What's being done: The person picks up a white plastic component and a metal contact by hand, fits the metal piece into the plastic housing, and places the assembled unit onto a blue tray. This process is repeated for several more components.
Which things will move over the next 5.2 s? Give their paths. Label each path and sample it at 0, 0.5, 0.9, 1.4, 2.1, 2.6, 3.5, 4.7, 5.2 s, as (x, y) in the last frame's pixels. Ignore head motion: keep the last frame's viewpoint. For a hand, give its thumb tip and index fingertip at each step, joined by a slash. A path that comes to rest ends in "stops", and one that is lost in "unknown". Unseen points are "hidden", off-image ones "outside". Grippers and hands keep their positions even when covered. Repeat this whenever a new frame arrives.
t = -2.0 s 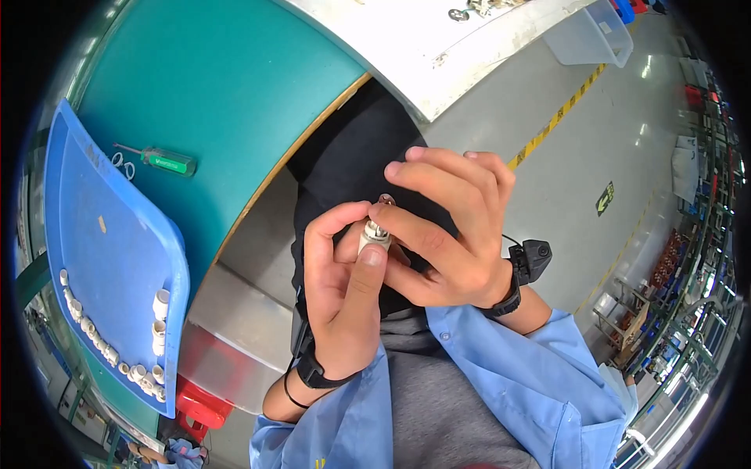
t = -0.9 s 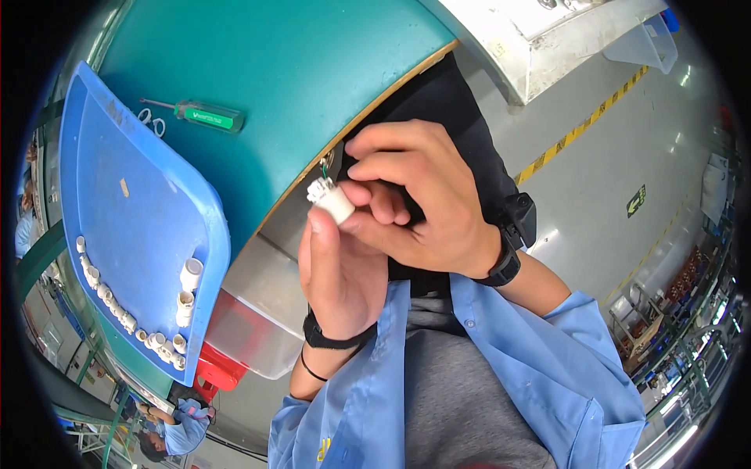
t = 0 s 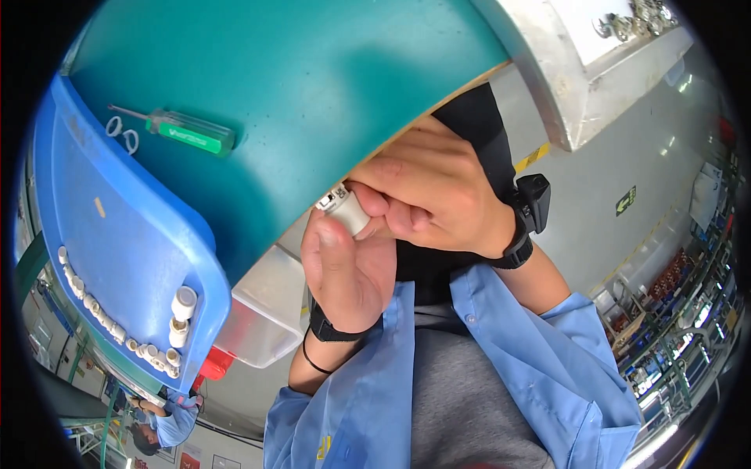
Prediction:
white socket assembly with metal contact: (344, 209) (346, 208) (358, 225) (359, 224) (356, 208) (424, 231) hidden hidden hidden
left hand: (301, 233)/(376, 209) (320, 230)/(377, 194) (321, 250)/(355, 184) (331, 251)/(384, 205) (338, 220)/(374, 181) (438, 247)/(424, 169) unknown
right hand: (373, 202)/(351, 176) (359, 227)/(338, 177) (373, 204)/(348, 188) (359, 219)/(348, 182) (366, 206)/(358, 179) (506, 272)/(546, 241) unknown

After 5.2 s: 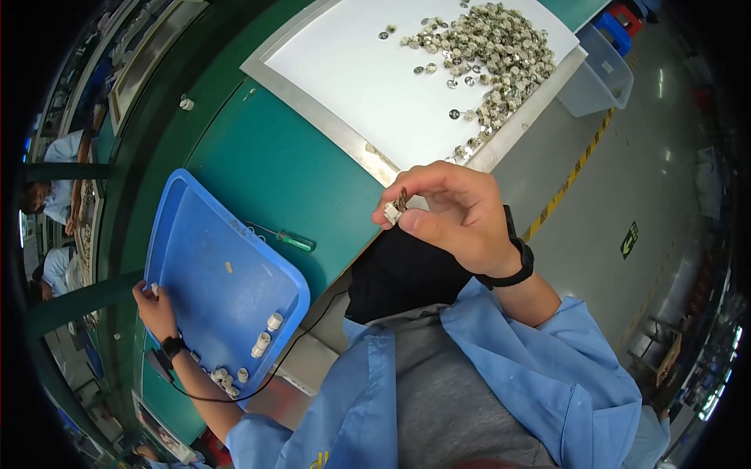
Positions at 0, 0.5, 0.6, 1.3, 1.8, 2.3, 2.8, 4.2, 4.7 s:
white plastic housing: (154, 288) (347, 267) (346, 270) (392, 285) (395, 285) (395, 304) (397, 292) (401, 305) (392, 285)
metal contact insert with disc: (395, 209) (369, 248) (367, 262) (398, 282) (423, 263) (402, 292) (404, 285) (411, 301) (391, 268)
left hand: (157, 286)/(149, 284) (350, 277)/(373, 253) (348, 267)/(373, 248) (378, 282)/(406, 277) (391, 297)/(396, 253) (382, 289)/(410, 281) (396, 264)/(402, 291) (405, 282)/(397, 306) (368, 269)/(408, 220)
right hand: (404, 220)/(392, 196) (375, 261)/(362, 234) (372, 266)/(363, 242) (408, 287)/(407, 273) (432, 262)/(428, 254) (413, 273)/(413, 272) (417, 266)/(414, 269) (425, 286)/(434, 289) (401, 285)/(406, 263)

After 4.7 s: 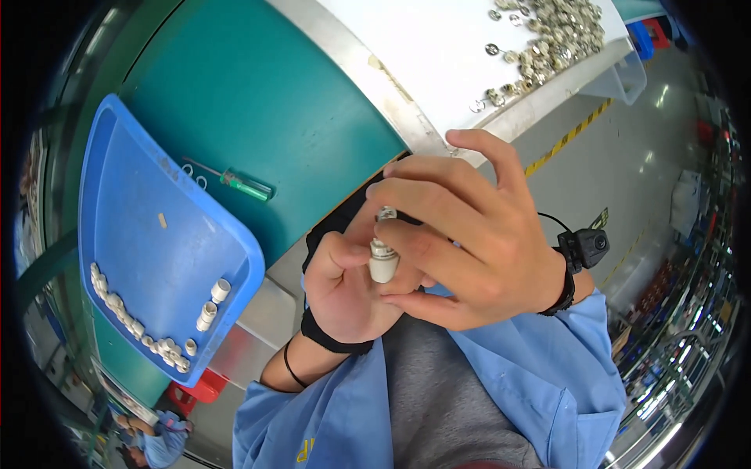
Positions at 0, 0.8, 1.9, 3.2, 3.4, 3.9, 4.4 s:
white plastic housing: (383, 266) (385, 242) (349, 228) (340, 233) stops
metal contact insert with disc: (384, 244) (391, 223) (340, 218) (330, 226) stops
left hand: (351, 242)/(414, 174) (399, 259)/(409, 228) (332, 230)/(369, 224) (331, 238)/(357, 223) (332, 236)/(354, 222) (334, 236)/(357, 221) (334, 235)/(362, 221)
right hand: (397, 268)/(409, 241) (412, 243)/(422, 238) (352, 233)/(355, 205) (344, 242)/(334, 212) (345, 242)/(334, 210) (345, 241)/(335, 212) (343, 236)/(337, 205)

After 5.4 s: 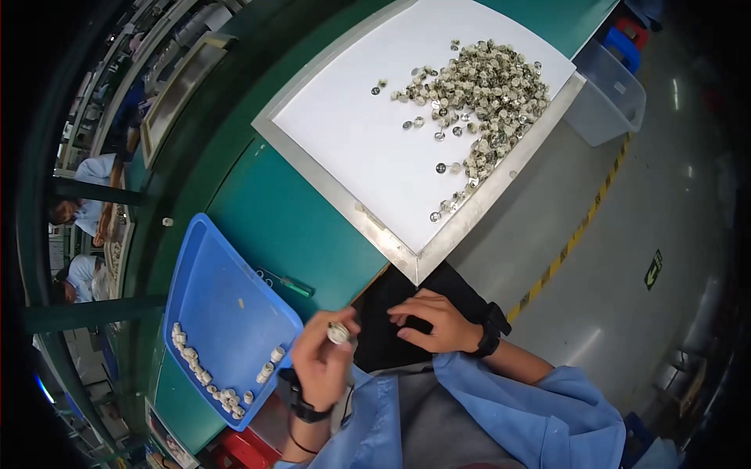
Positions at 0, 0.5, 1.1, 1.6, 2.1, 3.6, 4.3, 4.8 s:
white plastic housing: (338, 334) (256, 74) (308, 39) (308, 39) (308, 39) hidden hidden hidden
metal contact insert with disc: (336, 327) (252, 66) (303, 33) (303, 33) (303, 33) hidden hidden hidden
white plastic housing: hidden hidden hidden hidden hidden (350, 375) (365, 368) (372, 370)
metal contact insert with disc: hidden hidden (373, 87) (341, 115) (309, 230) (362, 373) (378, 368) (384, 374)
left hand: (338, 333)/(348, 317) (262, 81)/(260, 77) (280, 52)/(265, 44) (155, 269)/(156, 264) (191, 352)/(185, 349) (357, 373)/(368, 360) (371, 371)/(385, 362) (380, 376)/(386, 372)
right hand: (399, 335)/(392, 318) (463, 230)/(459, 205) (401, 95)/(389, 82) (346, 107)/(341, 102) (312, 220)/(307, 218) (371, 373)/(370, 374) (387, 369)/(380, 359) (394, 378)/(386, 370)

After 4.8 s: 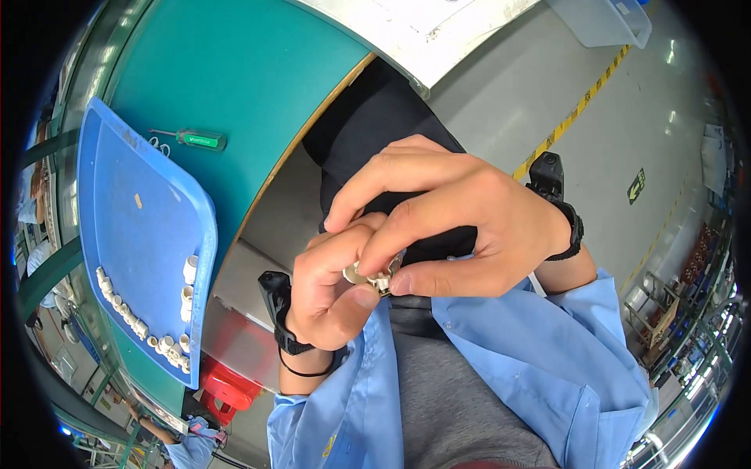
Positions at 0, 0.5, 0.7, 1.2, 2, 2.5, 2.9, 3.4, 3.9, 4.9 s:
white plastic housing: (356, 273) (361, 245) (359, 243) (354, 253) (376, 238) (386, 246) (394, 256) (387, 258) (392, 246) (315, 179)
metal contact insert with disc: (383, 278) (391, 242) (398, 231) (392, 246) (402, 232) (397, 240) (402, 256) (405, 241) (393, 235) (301, 170)
left hand: (372, 283)/(380, 273) (361, 266)/(363, 205) (363, 255)/(364, 206) (381, 259)/(375, 232) (384, 245)/(373, 196) (398, 247)/(368, 238) (404, 252)/(379, 259) (396, 249)/(387, 250) (392, 242)/(387, 240) (295, 190)/(330, 162)
right hand: (402, 285)/(385, 269) (410, 252)/(402, 236) (411, 245)/(402, 220) (409, 261)/(395, 228) (411, 240)/(413, 213) (405, 244)/(410, 218) (410, 249)/(412, 235) (416, 256)/(403, 220) (409, 263)/(401, 219) (327, 196)/(322, 149)

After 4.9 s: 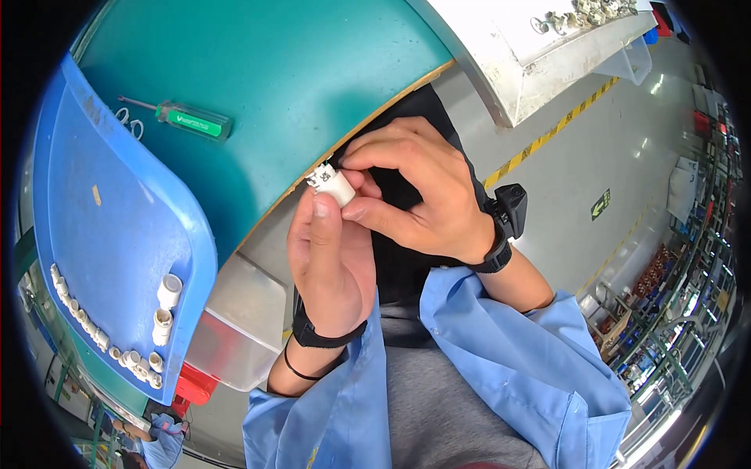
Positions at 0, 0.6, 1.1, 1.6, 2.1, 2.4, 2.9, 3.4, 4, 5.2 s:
white plastic housing: (337, 190) (343, 194) (344, 200) (343, 199) (333, 191) (326, 190) (323, 190) (283, 345) hidden hidden
metal contact insert with disc: (322, 177) (329, 185) (330, 188) (327, 189) (319, 180) (313, 181) (308, 184) (256, 324) hidden hidden
left hand: (312, 202)/(355, 171) (312, 213)/(350, 174) (327, 221)/(347, 171) (321, 207)/(369, 194) (320, 191)/(369, 190) (317, 190)/(359, 186) (307, 193)/(337, 166) (308, 358)/(292, 272) unknown
right hand: (347, 211)/(350, 154) (341, 209)/(338, 164) (340, 217)/(338, 171) (335, 219)/(336, 171) (343, 209)/(331, 174) (338, 203)/(325, 171) (329, 205)/(323, 169) (414, 272)/(402, 244) outside outside

